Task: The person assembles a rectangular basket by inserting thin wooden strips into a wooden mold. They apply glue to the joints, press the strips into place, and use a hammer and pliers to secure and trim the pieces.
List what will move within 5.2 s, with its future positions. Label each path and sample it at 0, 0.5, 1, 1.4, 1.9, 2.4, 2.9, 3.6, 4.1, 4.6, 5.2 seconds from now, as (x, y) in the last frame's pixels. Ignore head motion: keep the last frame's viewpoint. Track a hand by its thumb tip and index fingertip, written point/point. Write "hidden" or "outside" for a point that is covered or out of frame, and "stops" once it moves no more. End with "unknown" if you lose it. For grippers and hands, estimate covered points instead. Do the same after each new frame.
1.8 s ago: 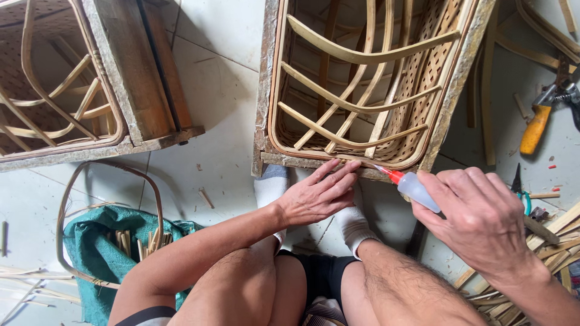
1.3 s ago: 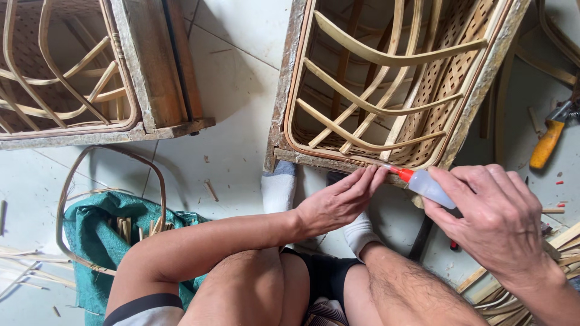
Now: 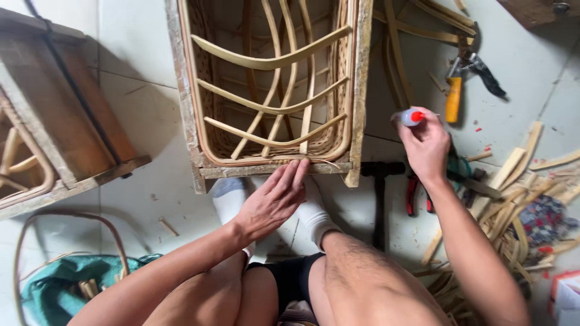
small glue bottle with red nozzle: (411, 118) (395, 121) (395, 121) (395, 121) (395, 121) (395, 121) (395, 121) (395, 121) (395, 121) (395, 121) (423, 138)
thin rattan binding strip: (320, 162) (322, 161) (318, 162) (318, 161) (318, 159) (317, 160) (319, 169) (315, 166) (321, 168) (323, 172) (324, 175)
left hand: (298, 199)/(300, 180) (297, 195)/(305, 176) (295, 190)/(311, 164) (297, 187)/(313, 162) (296, 186)/(313, 161) (298, 187)/(313, 159) (315, 213)/(317, 172) (322, 195)/(315, 173) (315, 196)/(317, 174) (318, 196)/(320, 177) (324, 202)/(322, 181)
right hand: (402, 125)/(411, 112) (367, 181)/(372, 172) (339, 173)/(326, 161) (340, 175)/(327, 160) (332, 163)/(322, 154) (332, 167)/(321, 158) (335, 175)/(324, 166) (344, 180)/(323, 167) (340, 176)/(327, 165) (409, 171)/(412, 160) (409, 140)/(417, 129)

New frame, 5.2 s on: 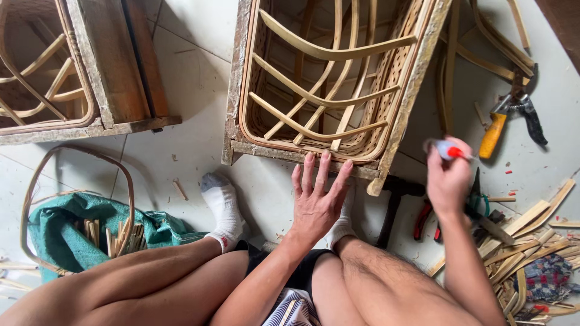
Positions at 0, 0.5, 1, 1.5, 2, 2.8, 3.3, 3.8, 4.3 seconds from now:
small glue bottle with red nozzle: (448, 150) (403, 183) (396, 181) (390, 180) (378, 178) (392, 175) (414, 164) (403, 164) (467, 148)
thin rattan binding strip: (349, 162) (355, 160) (351, 160) (345, 156) (335, 157) (340, 156) (351, 161) stops
left hand: (342, 187)/(350, 164) (343, 184)/(341, 159) (343, 181)/(340, 159) (333, 173)/(334, 161) (319, 170)/(312, 169) (327, 164)/(319, 174) (340, 159)/(334, 174) (343, 163)/(336, 179) (342, 161)/(343, 171)
right hand: (433, 150)/(444, 141) (407, 195)/(413, 169) (406, 195)/(408, 169) (398, 193)/(401, 169) (386, 188)/(388, 165) (398, 190)/(404, 163) (427, 176)/(428, 151) (416, 177)/(410, 153) (451, 157)/(466, 145)

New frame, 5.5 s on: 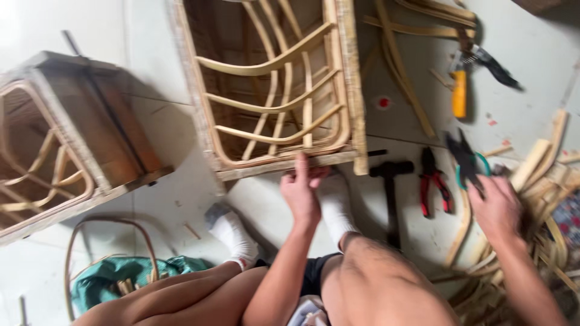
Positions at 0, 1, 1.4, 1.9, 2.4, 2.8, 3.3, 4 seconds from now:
knife with dark blade and wooden handle: (468, 165) (342, 176) (345, 174) (347, 169) (432, 169) (398, 159) stops
thin rattan binding strip: hidden (320, 151) (332, 149) (332, 151) (331, 149) (330, 148) (327, 142) (330, 137)
left hand: (298, 156)/(306, 166) (310, 155)/(316, 155) (324, 155)/(326, 166) (324, 153)/(330, 157) (324, 151)/(330, 156) (321, 151)/(328, 153) (331, 174)/(327, 171) (326, 170)/(329, 137)
right hand: (470, 184)/(479, 178) (355, 207)/(355, 180) (358, 208)/(358, 181) (362, 205)/(362, 177) (427, 199)/(448, 178) (413, 169)/(420, 157) (355, 150)/(341, 139) (361, 136)/(342, 132)

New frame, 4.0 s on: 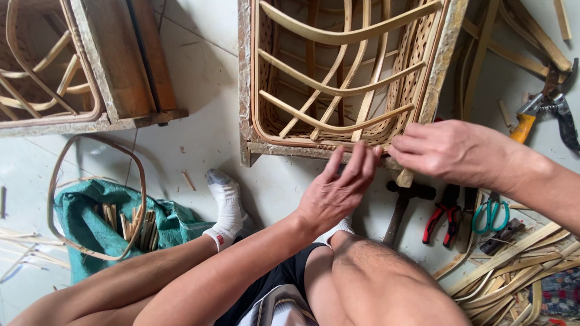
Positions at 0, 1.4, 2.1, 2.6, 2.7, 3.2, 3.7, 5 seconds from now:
small glue bottle with red nozzle: (433, 125) (433, 125) (433, 125) (433, 125) (433, 125) (433, 125) (433, 125) (335, 170)
wooden mold holding a woven basket: (346, 50) (335, 45) (281, 56) (279, 45) stops
thin rattan binding strip: (378, 149) hidden (291, 158) (289, 163) (295, 162) (297, 154) (304, 151) (299, 154)
left hand: (357, 183)/(376, 149) (367, 181)/(373, 166) (287, 188)/(283, 157) (278, 180)/(263, 169) (289, 167)/(287, 173) (287, 157)/(280, 171) (296, 155)/(289, 169) (292, 160)/(288, 167)
right hand: (413, 159)/(393, 148) (410, 162)/(422, 133) (339, 168)/(337, 157) (315, 170)/(292, 162) (316, 169)/(293, 162) (315, 175)/(309, 162) (385, 166)/(386, 161) (330, 183)/(325, 159)

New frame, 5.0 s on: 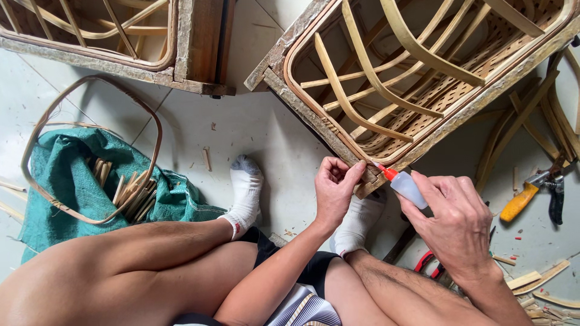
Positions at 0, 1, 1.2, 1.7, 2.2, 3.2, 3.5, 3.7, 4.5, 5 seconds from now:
small glue bottle with red nozzle: (405, 187) (391, 178) (386, 175) (384, 175) (378, 166) (450, 165) stops
knife with dark blade and wooden handle: (482, 233) (482, 233) (482, 233) (482, 233) (482, 233) (482, 233) (484, 263) (468, 245) (434, 208) (415, 185)
wooden mold holding a woven basket: (421, 56) (421, 56) (421, 56) (421, 56) (421, 56) (418, 73) (429, 63) (424, 54) stops
thin rattan binding strip: (367, 161) (360, 157) (357, 156) (352, 151) (352, 150) hidden hidden hidden hidden hidden
left hand: (360, 164)/(347, 170) (353, 161)/(347, 170) (350, 160)/(346, 170) (346, 155)/(342, 163) (344, 158)/(340, 162) (351, 160)/(342, 167) (380, 160)/(369, 164) (383, 153)/(377, 165) (385, 154)/(373, 164) (385, 157)/(372, 165)
right hand: (405, 197)/(415, 174) (389, 186)/(399, 167) (384, 184)/(392, 165) (381, 182)/(390, 166) (374, 175)/(385, 156) (440, 203)/(465, 195) (442, 269)/(456, 272) (434, 252)/(448, 251) (402, 226)/(425, 204) (394, 212)/(409, 190)

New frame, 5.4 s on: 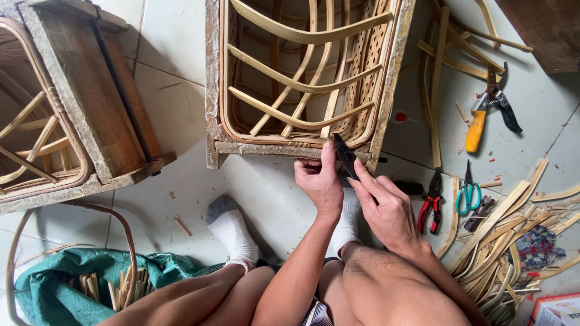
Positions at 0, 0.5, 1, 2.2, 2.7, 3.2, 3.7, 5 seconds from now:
small glue bottle with red nozzle: (400, 118) (400, 118) (400, 118) (400, 118) (414, 136) (338, 159) (341, 153) (371, 159)
knife with dark blade and wooden handle: (347, 160) (351, 158) (356, 150) (451, 243) stops
left hand: (326, 145)/(321, 160) (325, 146)/(321, 162) (326, 149)/(321, 159) (268, 158)/(281, 170) (263, 149)/(279, 162) (274, 148)/(286, 159) (275, 149)/(291, 160) (275, 151)/(296, 155)
right hand: (355, 186)/(359, 161) (358, 185)/(362, 159) (361, 178)/(367, 153) (381, 120)/(394, 97) (393, 140)/(414, 127) (332, 172)/(334, 143) (336, 165)/(334, 140) (368, 168)/(370, 143)

